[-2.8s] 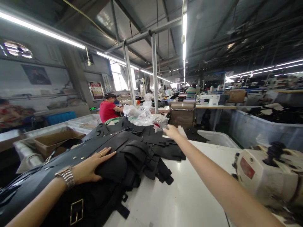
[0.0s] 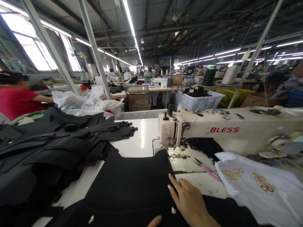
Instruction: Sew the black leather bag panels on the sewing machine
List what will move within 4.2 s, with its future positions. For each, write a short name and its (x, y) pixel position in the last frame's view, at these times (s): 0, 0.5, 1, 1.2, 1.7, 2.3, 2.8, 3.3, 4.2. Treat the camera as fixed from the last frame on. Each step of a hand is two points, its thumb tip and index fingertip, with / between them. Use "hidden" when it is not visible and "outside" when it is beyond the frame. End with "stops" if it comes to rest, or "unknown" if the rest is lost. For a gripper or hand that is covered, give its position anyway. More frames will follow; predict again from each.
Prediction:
black leather bag panel: (130, 192) (133, 182) (134, 175) (137, 174) (140, 173) (134, 180) stops
small black leather strap: hidden hidden hidden hidden hidden (179, 170) (182, 176) (186, 183) (175, 170)
small gold metal ring: hidden hidden hidden hidden hidden hidden (229, 174) (230, 175) (216, 166)
right hand: (171, 186)/(169, 175) (174, 181)/(171, 173) (182, 146)/(183, 145) (182, 145)/(183, 144) (184, 151)/(184, 152) (205, 169)/(200, 170) (234, 170)/(233, 174) (230, 171)/(231, 174) (214, 165)/(215, 166)

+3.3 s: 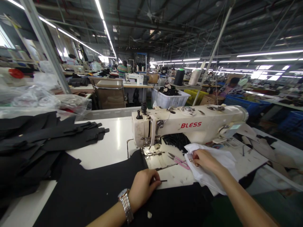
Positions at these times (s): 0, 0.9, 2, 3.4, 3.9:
small black leather strap: (161, 181) (150, 171) (142, 169) (143, 167) (142, 172)
small gold metal ring: (196, 163) (186, 159) (144, 168) (145, 167) (144, 170)
left hand: (161, 182)/(161, 184) (148, 174)/(148, 172) (142, 169)/(141, 171) (144, 168)/(142, 170) (141, 171)/(143, 172)
right hand: (196, 160)/(196, 162) (184, 158)/(185, 158) (146, 170)/(143, 165) (145, 167)/(147, 169) (145, 168)/(145, 171)

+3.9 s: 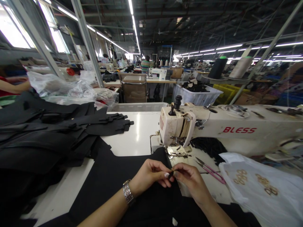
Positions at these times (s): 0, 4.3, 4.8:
left hand: (171, 174)/(171, 175) (165, 154)/(165, 157) (166, 154)/(166, 157)

